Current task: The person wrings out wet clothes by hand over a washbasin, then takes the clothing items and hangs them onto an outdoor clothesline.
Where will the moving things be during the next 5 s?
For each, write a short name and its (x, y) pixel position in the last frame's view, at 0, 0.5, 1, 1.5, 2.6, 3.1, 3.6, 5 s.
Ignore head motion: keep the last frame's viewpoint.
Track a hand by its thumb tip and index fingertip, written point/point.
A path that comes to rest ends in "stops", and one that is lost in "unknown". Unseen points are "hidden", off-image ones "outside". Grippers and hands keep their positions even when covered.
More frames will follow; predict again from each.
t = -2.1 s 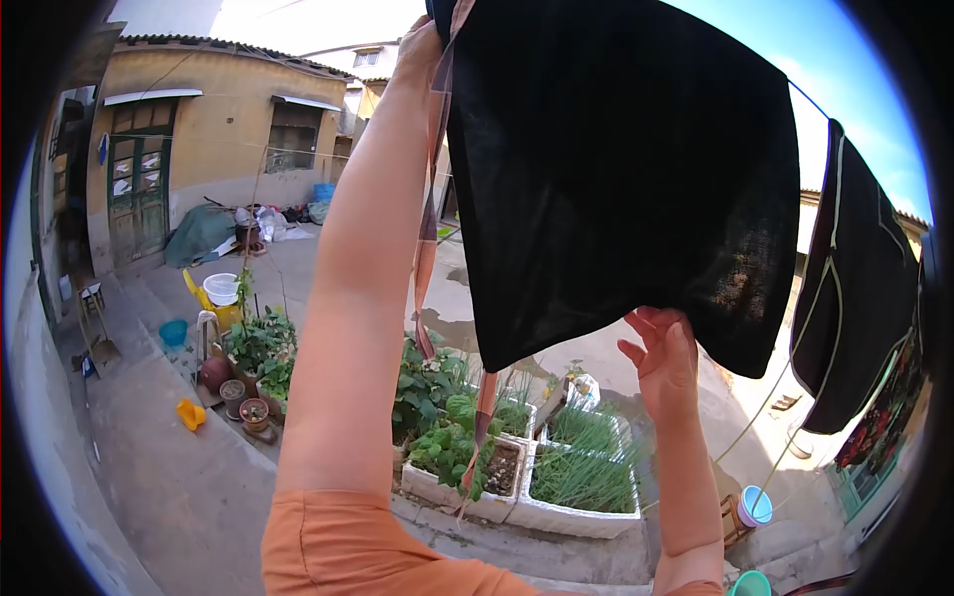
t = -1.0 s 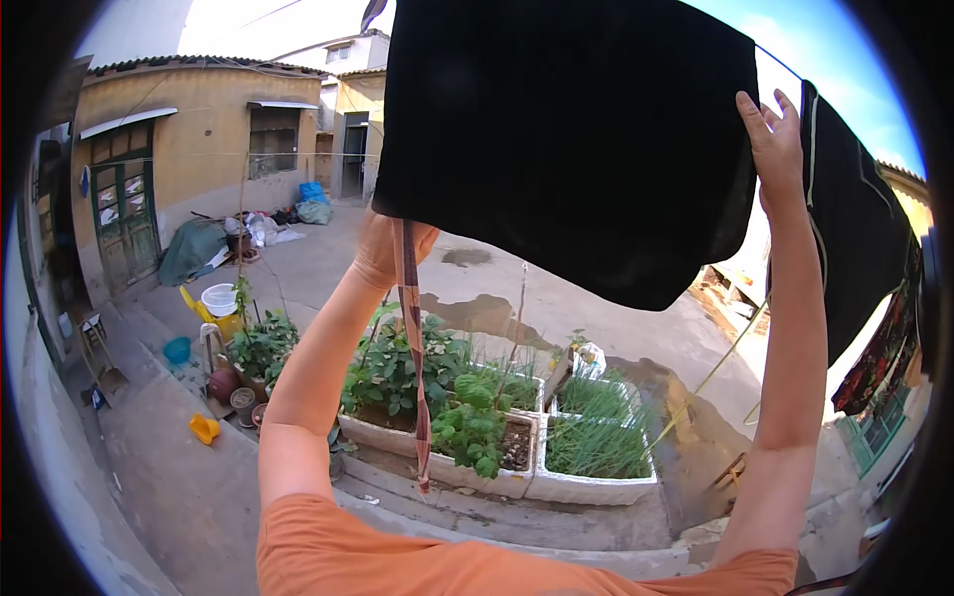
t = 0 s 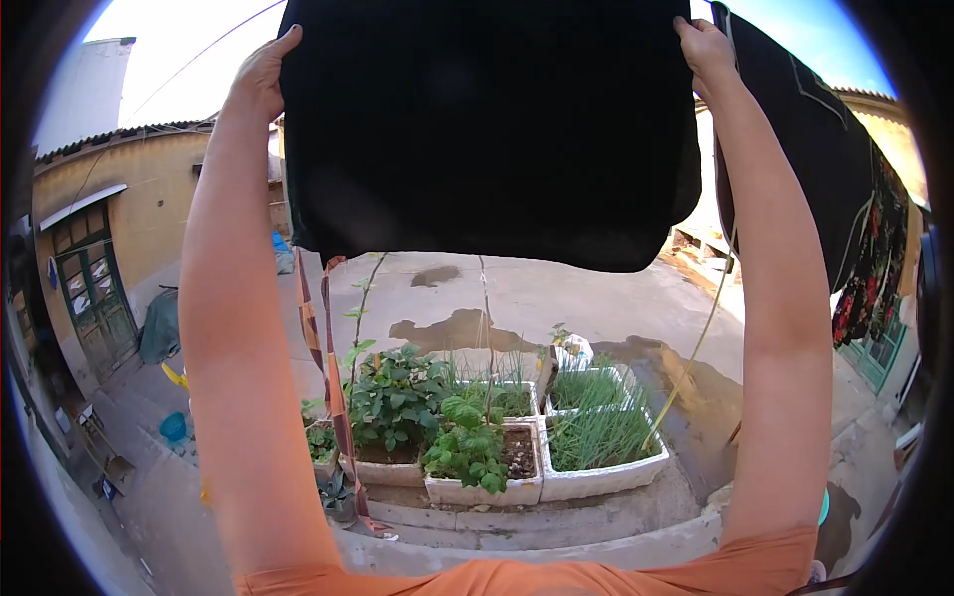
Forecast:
black apron with checked straps: (489, 127) (530, 158) hidden hidden hidden hidden hidden hidden
blue floral apron: hidden hidden hidden hidden (806, 577) (806, 577) (818, 575) (810, 535)
maroon plaid apron: hidden hidden hidden hidden (810, 587) (810, 587) (822, 580) (807, 518)
left hand: (303, 28)/(310, 35) (315, 167)/(328, 155) (556, 565)/(550, 561) (656, 560)/(648, 560) (773, 559)/(768, 561) (749, 562)/(745, 564) (758, 565)/(756, 568) (808, 535)/(804, 518)
right hand: (671, 19)/(675, 27) (672, 181)/(700, 156) (721, 588)/(719, 582) outside (818, 587)/(818, 587) (813, 576)/(821, 568) (823, 579)/(826, 574) (832, 521)/(837, 514)

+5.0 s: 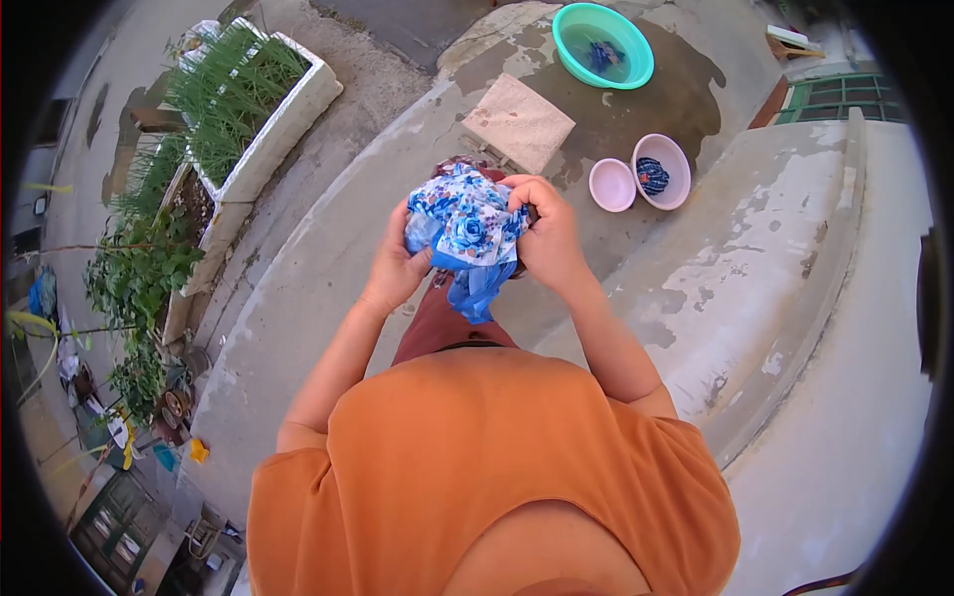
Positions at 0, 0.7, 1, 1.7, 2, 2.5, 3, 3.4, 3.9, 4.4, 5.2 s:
blue floral apron: (467, 231) (176, 448) (165, 483) (150, 520) (141, 543) (115, 512) (119, 491) (115, 495) (117, 503) stops
maroon plaid apron: (470, 167) (219, 434) (172, 464) (147, 454) (140, 477) (142, 498) (109, 472) (117, 481) (129, 493) (125, 503) (139, 507)
left hand: (441, 247)/(419, 197) (160, 492)/(153, 470) (159, 515)/(154, 509) (143, 562)/(140, 557) (117, 553)/(117, 552) (102, 545)/(102, 543) (109, 521)/(110, 518) (98, 517)/(99, 514) (91, 524)/(92, 524) (92, 525)/(91, 523) (95, 517)/(91, 515)
right hand: (503, 221)/(513, 209) (165, 436)/(156, 433) (150, 473)/(148, 473) (132, 464)/(132, 463) (131, 487)/(127, 481) (123, 498)/(120, 493) (95, 475)/(93, 470) (97, 484)/(96, 478) (107, 492)/(102, 486) (109, 507)/(106, 497) (129, 516)/(121, 506)

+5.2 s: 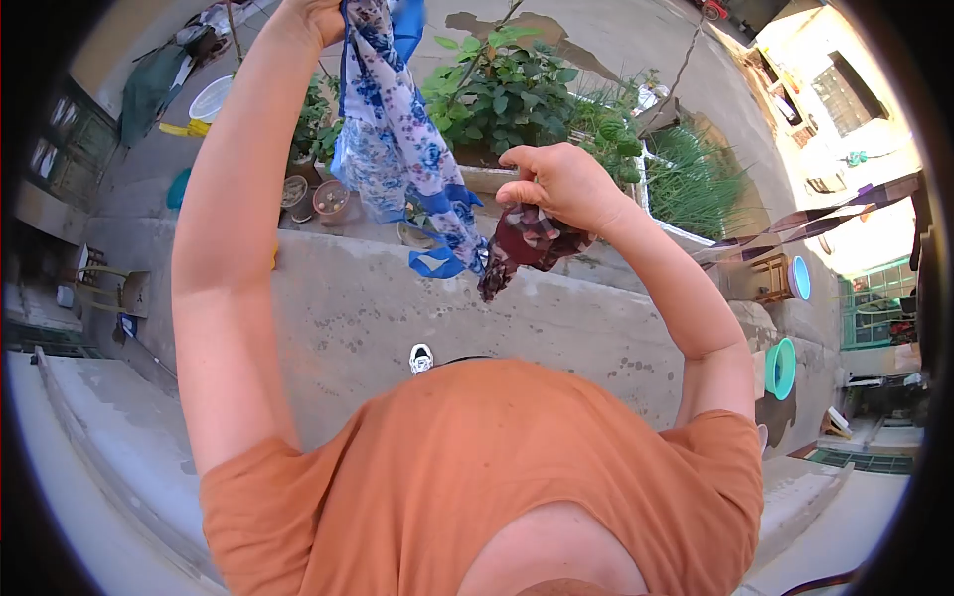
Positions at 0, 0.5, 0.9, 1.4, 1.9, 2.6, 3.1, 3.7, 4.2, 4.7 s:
blue floral apron: (395, 134) (379, 81) (404, 157) (523, 91) (545, 16) hidden hidden hidden hidden hidden
maroon plaid apron: (529, 243) (495, 255) (532, 214) (618, 217) hidden (878, 108) (870, 115) (864, 108) (890, 136) (808, 45)
left hand: outside outside (344, 8)/outside (527, 7)/(531, 10) outside unknown
right hand: (504, 197)/(511, 159) (449, 184)/(472, 147) (520, 129)/(523, 143) (635, 123)/(653, 64) unknown

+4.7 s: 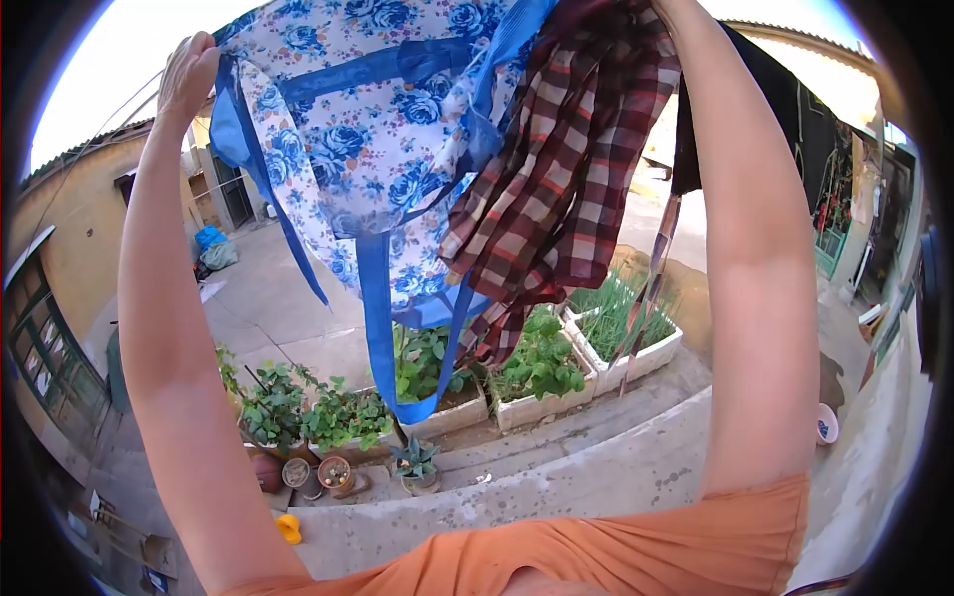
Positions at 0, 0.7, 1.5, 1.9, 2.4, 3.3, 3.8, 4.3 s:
blue floral apron: (373, 142) (450, 137) (431, 146) (435, 137) (427, 111) (470, 100) (489, 87) (483, 101)
maroon plaid apron: (563, 171) (678, 169) (660, 157) (662, 224) (635, 165) (687, 197) (679, 182) (680, 190)
left hand: (209, 51)/(205, 50) (227, 19)/(225, 20) (226, 49)/(215, 36) (216, 50)/(210, 40) (217, 54)/(208, 35) (198, 9)/(187, 25) outside (322, 96)/(315, 110)
right hand: outside (652, 8)/(652, 27) outside (642, 42)/(636, 37) outside (691, 16)/(697, 24) stops

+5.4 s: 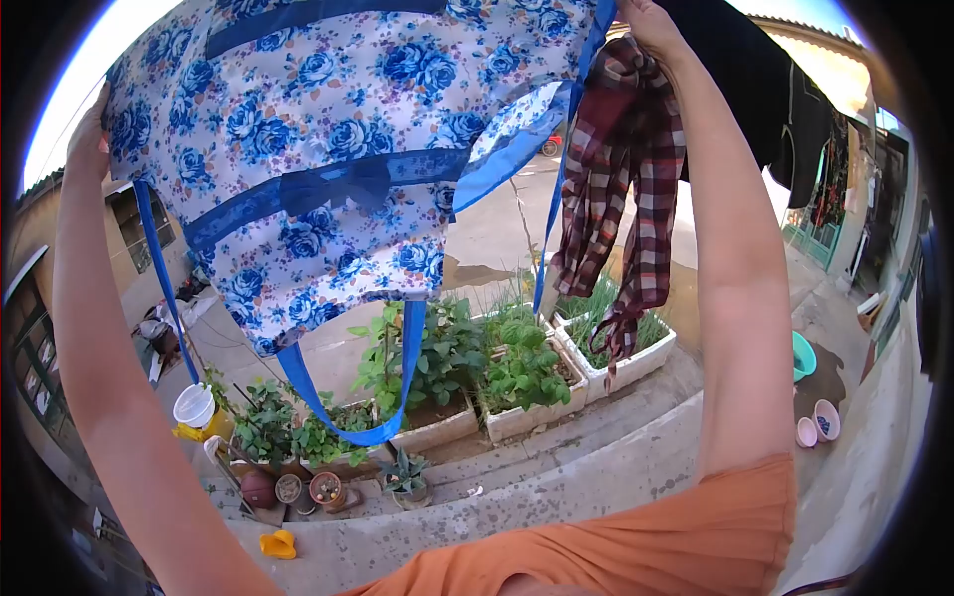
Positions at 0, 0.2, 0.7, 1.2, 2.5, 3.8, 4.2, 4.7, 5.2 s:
blue floral apron: (335, 149) (335, 148) (341, 154) (366, 143) (391, 92) (356, 96) (331, 98) (354, 103) (400, 150)
maroon plaid apron: (619, 186) (609, 205) (627, 206) (629, 225) (626, 237) (626, 246) (623, 178) (598, 177) (625, 262)
left hand: (111, 86)/(122, 88) (109, 86)/(122, 88) (100, 143)/(112, 145) (126, 130)/(132, 133) (132, 78)/(124, 88) (123, 104)/(135, 109) (116, 101)/(124, 107) (123, 116)/(130, 122) (129, 171)/(131, 166)
right hand: (615, 1)/(615, 11) (599, 20)/(586, 25) (607, 30)/(599, 33) (610, 50)/(601, 52) (606, 71)/(604, 76) (589, 66)/(604, 77) outside outside (614, 63)/(628, 97)

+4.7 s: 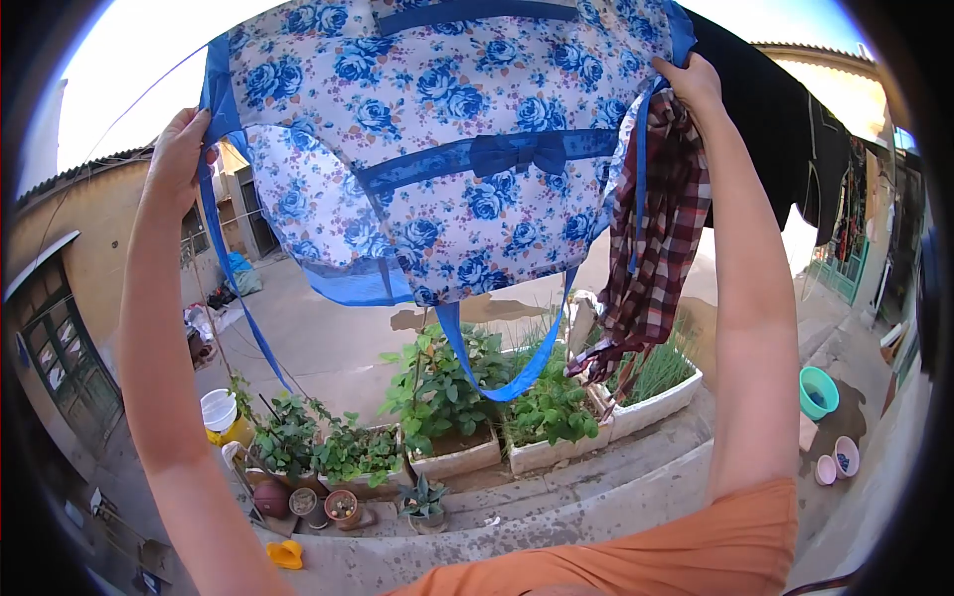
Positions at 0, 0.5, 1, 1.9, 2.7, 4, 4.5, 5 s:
blue floral apron: (447, 142) (483, 191) (496, 407) stops
maroon plaid apron: (656, 231) (679, 309) (567, 500) (346, 543) (307, 496) hidden hidden hidden
left hand: (208, 108)/(214, 116) (217, 168)/(216, 163) (461, 532)/(468, 507) (349, 477)/(361, 485) (283, 473)/(289, 466) unknown
right hand: (652, 61)/(673, 64) (685, 137)/(690, 164) (607, 303)/(612, 345) (328, 571)/(375, 559) (271, 407)/(265, 414) unknown

